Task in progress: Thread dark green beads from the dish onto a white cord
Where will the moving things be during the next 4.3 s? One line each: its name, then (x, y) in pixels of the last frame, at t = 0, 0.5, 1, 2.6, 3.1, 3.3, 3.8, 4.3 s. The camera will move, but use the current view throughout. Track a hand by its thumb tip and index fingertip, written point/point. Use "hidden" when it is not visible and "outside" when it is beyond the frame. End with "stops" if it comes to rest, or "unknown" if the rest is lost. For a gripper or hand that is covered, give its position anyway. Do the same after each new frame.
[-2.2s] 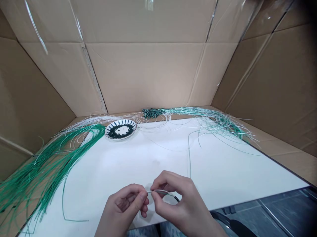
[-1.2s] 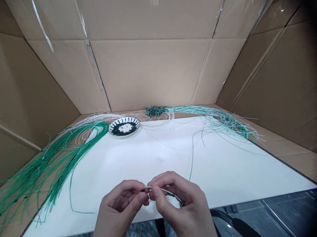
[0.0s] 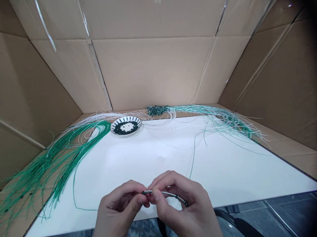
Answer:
cord strung with dark green beads: (170, 194) (169, 197) (170, 200) (170, 188) (162, 189) (137, 173) (133, 167) (143, 180)
left hand: (150, 192)/(146, 196) (142, 191)/(145, 198) (147, 194)/(145, 200) unknown
right hand: (153, 194)/(152, 201) (152, 195)/(150, 204) (155, 197)/(152, 208) (149, 197)/(145, 189) (156, 217)/(153, 180) (157, 204)/(152, 181) (167, 188)/(162, 181) (181, 180)/(176, 189)

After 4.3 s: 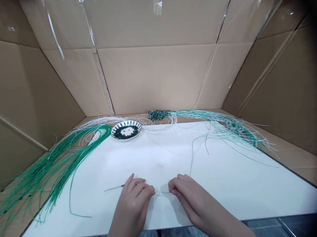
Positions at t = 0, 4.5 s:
cord strung with dark green beads: (139, 188) (152, 188)
left hand: (143, 192)/(154, 194) (138, 199)/(145, 196)
right hand: (177, 190)/(173, 199) (162, 188)/(156, 190)

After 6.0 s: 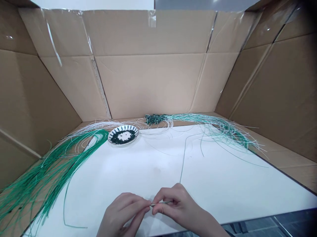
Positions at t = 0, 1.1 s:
cord strung with dark green beads: (152, 205) (147, 191)
left hand: (145, 209)/(153, 206) (129, 202)/(131, 198)
right hand: (149, 208)/(153, 211) (162, 187)/(160, 195)

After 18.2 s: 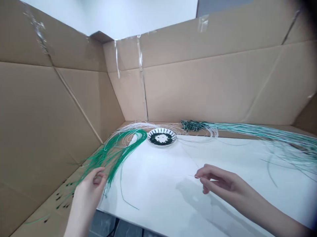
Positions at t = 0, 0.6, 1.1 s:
plain white cord: (195, 175) (124, 169) (121, 168)
left hand: (104, 174)/(105, 172) (113, 168)/(112, 165) (122, 170)/(117, 159)
right hand: (198, 176)/(196, 182) (125, 168)/(124, 170) (119, 167)/(120, 166)

